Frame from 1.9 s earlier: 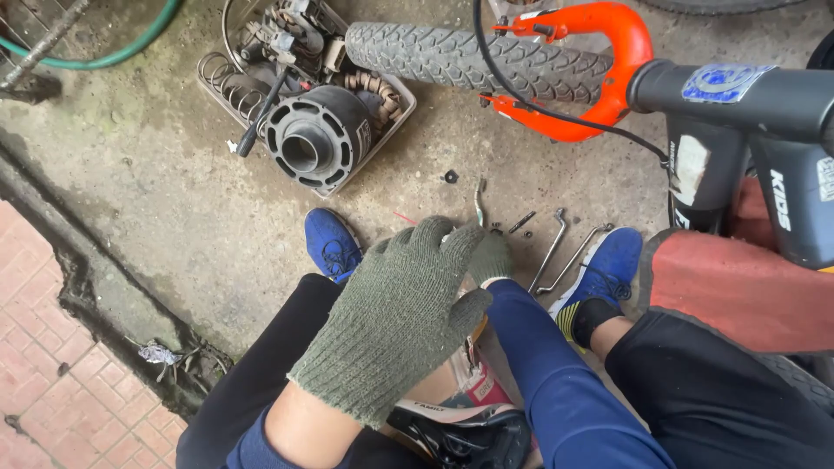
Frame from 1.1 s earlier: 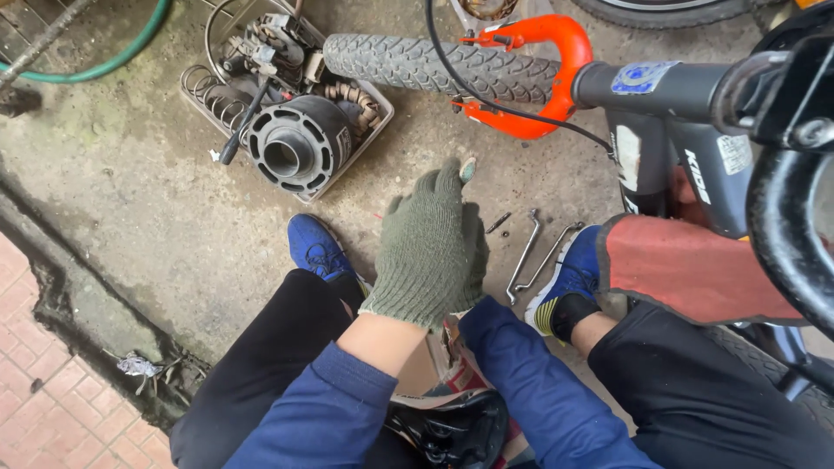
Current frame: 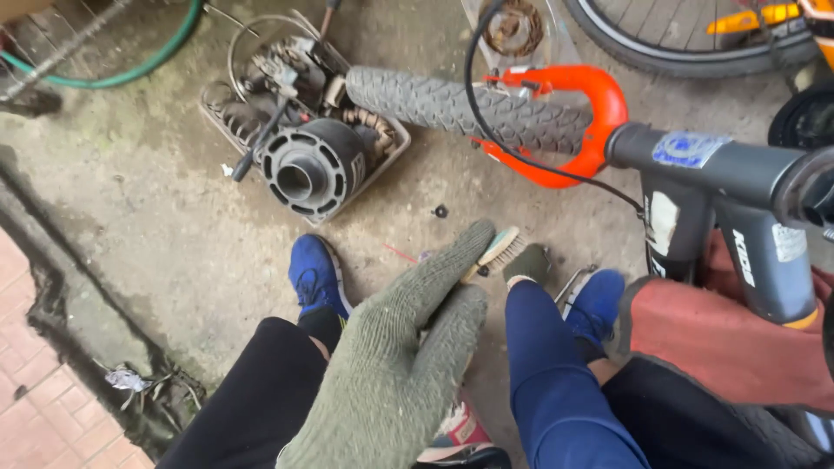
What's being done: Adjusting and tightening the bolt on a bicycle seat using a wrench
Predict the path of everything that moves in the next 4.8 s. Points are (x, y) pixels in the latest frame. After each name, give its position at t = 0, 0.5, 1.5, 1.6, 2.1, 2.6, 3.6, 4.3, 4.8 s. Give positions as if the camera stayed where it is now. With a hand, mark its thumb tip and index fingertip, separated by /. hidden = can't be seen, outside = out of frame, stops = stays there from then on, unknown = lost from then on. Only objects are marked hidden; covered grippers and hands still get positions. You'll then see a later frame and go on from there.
white and teal toothbrush: (472, 271) (421, 256) (444, 242) (448, 238) (451, 246) (432, 243) (423, 240) (431, 233) (440, 230)
long metal bolt: hidden (486, 248) (484, 340) (498, 336) (505, 341) (483, 366) (471, 372) (480, 336) (504, 332)
left hand: (476, 280)/(481, 212) (426, 285)/(437, 212) (443, 252)/(463, 215) (448, 251)/(466, 216) (454, 256)/(463, 222) (438, 246)/(449, 230) (424, 237)/(442, 227) (435, 240)/(447, 228) (435, 241)/(451, 229)
right hand: (508, 235)/(509, 233) (486, 245)/(484, 247) (471, 247)/(498, 198) (470, 245)/(503, 182) (495, 227)/(507, 175) (474, 234)/(476, 213) (449, 253)/(478, 226) (467, 237)/(470, 212) (469, 235)/(477, 222)

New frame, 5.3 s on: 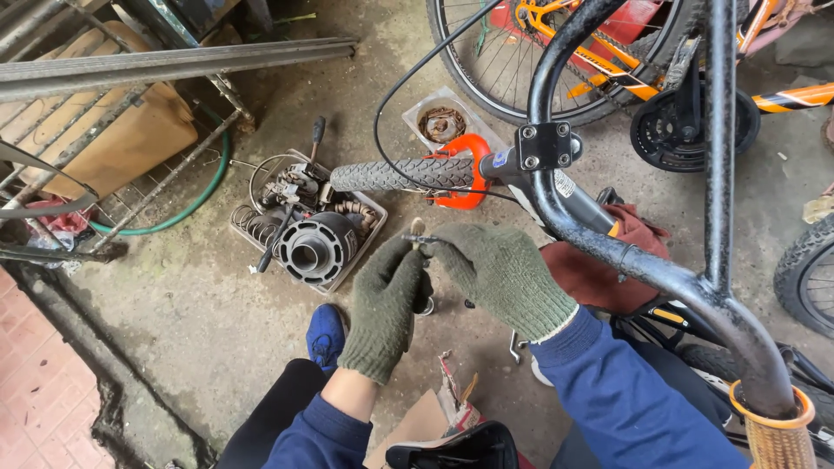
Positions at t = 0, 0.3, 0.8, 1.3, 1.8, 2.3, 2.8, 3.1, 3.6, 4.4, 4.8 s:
white and teal toothbrush: (417, 242) (406, 241) (405, 240) (394, 232) (402, 228) (409, 231) (415, 232) (414, 232) (420, 232) (417, 226) (408, 226)
long metal bolt: (424, 240) (419, 242) (425, 244) (420, 243) (427, 240) (433, 242) (439, 245) (438, 244) (443, 245) (442, 237) (432, 238)
left hand: (412, 253)/(422, 241) (406, 247)/(414, 231) (407, 243)/(405, 221) (394, 234)/(400, 218) (405, 230)/(411, 219) (414, 230)/(421, 221) (416, 235)/(417, 218) (416, 235)/(416, 218) (422, 233)/(425, 219) (417, 225)/(420, 213) (406, 227)/(418, 224)
right hand: (437, 249)/(448, 242) (436, 250)/(442, 241) (438, 266)/(447, 254) (478, 265)/(471, 247) (579, 184)/(605, 132) (523, 184)/(558, 122) (536, 176)/(563, 119) (566, 145)/(562, 117) (558, 161)/(558, 123) (434, 272)/(473, 217) (406, 296)/(408, 275)

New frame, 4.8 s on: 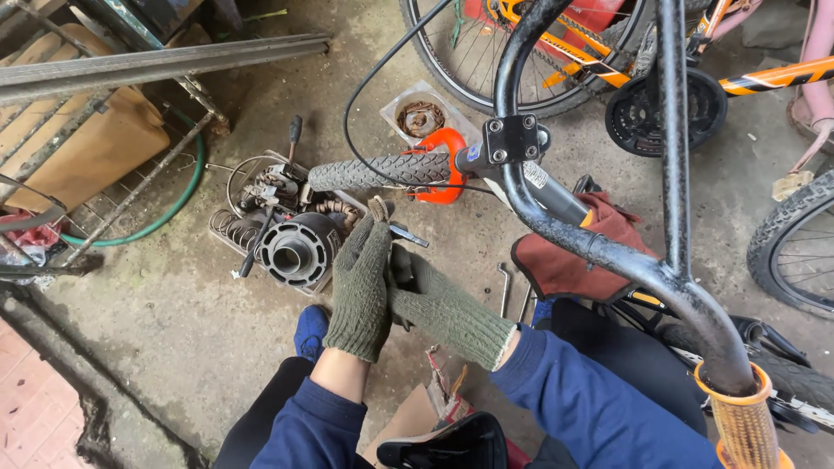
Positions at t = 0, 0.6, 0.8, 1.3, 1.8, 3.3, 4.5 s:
long metal bolt: (407, 236) (380, 224) (375, 225) (356, 218) (355, 217) (323, 204) (352, 203)
left hand: (379, 225)/(392, 222) (347, 219)/(365, 211) (346, 220)/(344, 204) (345, 219)/(326, 196) (346, 220)/(325, 195) (327, 208)/(304, 188) (350, 209)/(325, 185)
right hand: (384, 295)/(387, 274) (391, 279)/(394, 250) (389, 272)/(398, 259) (389, 271)/(406, 269) (385, 269)/(406, 259) (394, 276)/(402, 260) (394, 266)/(410, 260)

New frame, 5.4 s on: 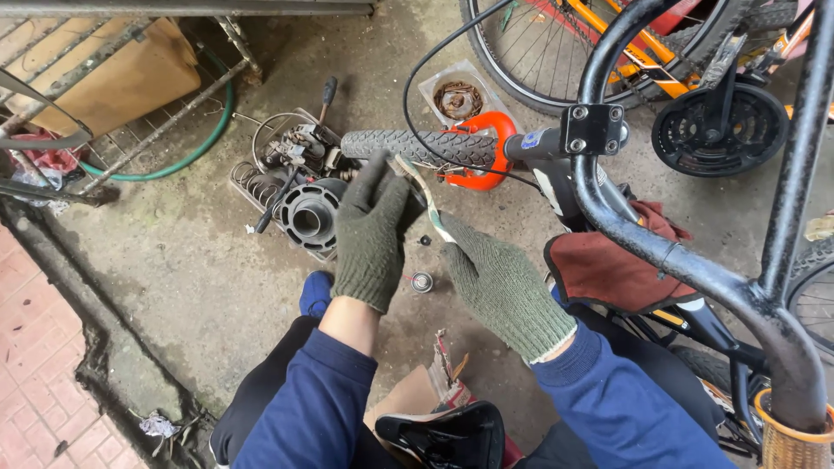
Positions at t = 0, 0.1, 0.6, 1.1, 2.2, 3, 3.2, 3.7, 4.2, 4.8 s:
white and teal toothbrush: (429, 201) (424, 208) (423, 210) (427, 208) (440, 198) (429, 208) (425, 207) (452, 180) (445, 196) (437, 196)
long metal bolt: (400, 172) (375, 165) (376, 168) (382, 166) (418, 176) (375, 166) (370, 167) (427, 165) (411, 159) (417, 168)
left hand: (401, 179)/(376, 152) (378, 165)/(352, 145) (379, 165)/(357, 143) (384, 162)/(364, 143) (414, 183)/(393, 151) (372, 164)/(346, 142) (360, 167)/(338, 148) (422, 183)/(415, 170) (413, 178)/(404, 158) (418, 182)/(413, 164)
right hand: (436, 240)/(452, 242) (434, 249)/(449, 248) (456, 269)/(444, 227) (435, 245)/(457, 254) (448, 240)/(462, 245) (442, 251)/(462, 253) (450, 261)/(446, 233) (455, 233)/(464, 221) (452, 238)/(459, 222) (442, 240)/(456, 229)

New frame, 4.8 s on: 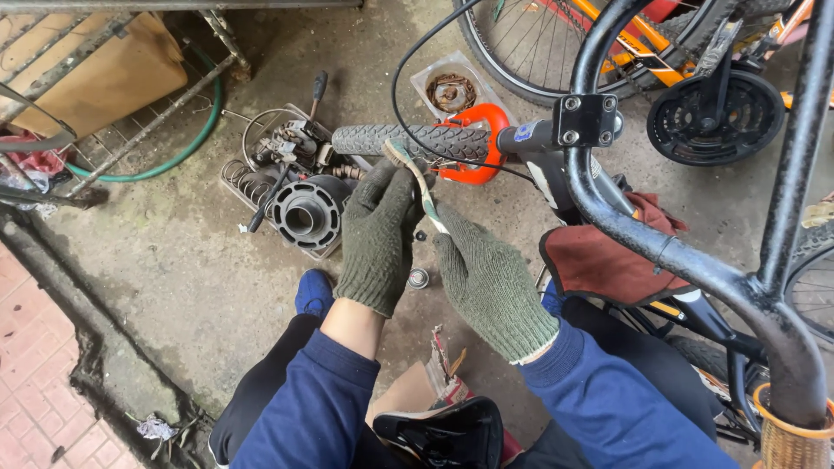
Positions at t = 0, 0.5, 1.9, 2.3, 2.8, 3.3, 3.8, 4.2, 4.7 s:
white and teal toothbrush: (424, 189) (419, 195) (407, 200) (411, 202) (414, 200) (417, 197) (427, 185) stops
long metal bolt: (403, 162) (383, 156) (362, 152) (365, 153) (371, 152) (375, 153) (401, 162) stops
left hand: (404, 175)/(398, 157) (388, 172)/(378, 148) (373, 170)/(361, 151) (375, 169)/(364, 150) (379, 169)/(370, 152) (383, 172)/(373, 152) (406, 173)/(395, 155) stops
right hand: (430, 234)/(444, 222) (429, 240)/(441, 227) (429, 255)/(424, 221) (421, 244)/(429, 230) (417, 243)/(436, 245) (419, 239)/(441, 244) (424, 230)/(447, 227) (431, 239)/(451, 218) (427, 233)/(447, 221)

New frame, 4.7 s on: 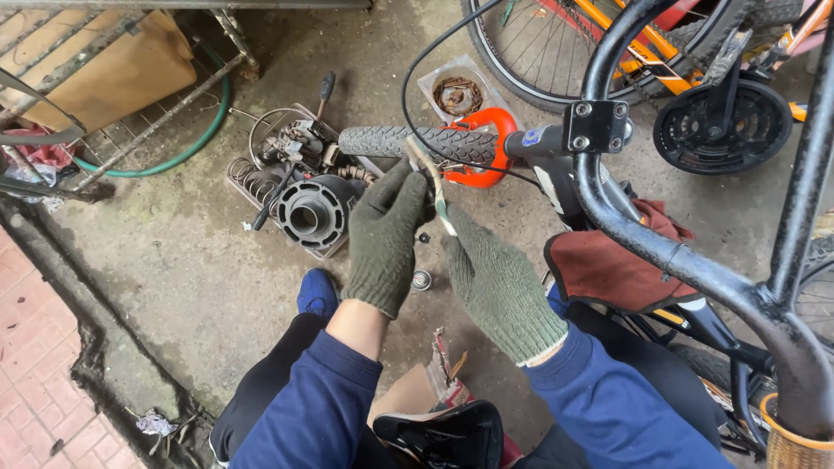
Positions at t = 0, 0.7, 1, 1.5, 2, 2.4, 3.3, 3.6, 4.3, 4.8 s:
white and teal toothbrush: (437, 185) (421, 199) (428, 194) (429, 188) (425, 191) (430, 188) (440, 186) (434, 193) (445, 186) (437, 197)
long metal bolt: (413, 162) (380, 153) (411, 176) (415, 173) (399, 162) (404, 158) (419, 162) (402, 156) (417, 157) (397, 153)
left hand: (413, 179)/(403, 160) (380, 169)/(375, 153) (396, 171)/(393, 154) (400, 176)/(395, 157) (399, 170)/(391, 154) (408, 172)/(393, 147) (422, 171)/(398, 136) (411, 170)/(385, 133) (424, 174)/(396, 137) (409, 167)/(381, 134)
right hand: (432, 234)/(451, 223) (436, 258)/(443, 226) (423, 244)/(451, 234) (427, 237)/(452, 233) (440, 250)/(453, 233) (432, 231)/(455, 228) (453, 245)/(455, 222) (448, 248)/(452, 230) (449, 238)/(466, 227) (448, 248)/(456, 235)

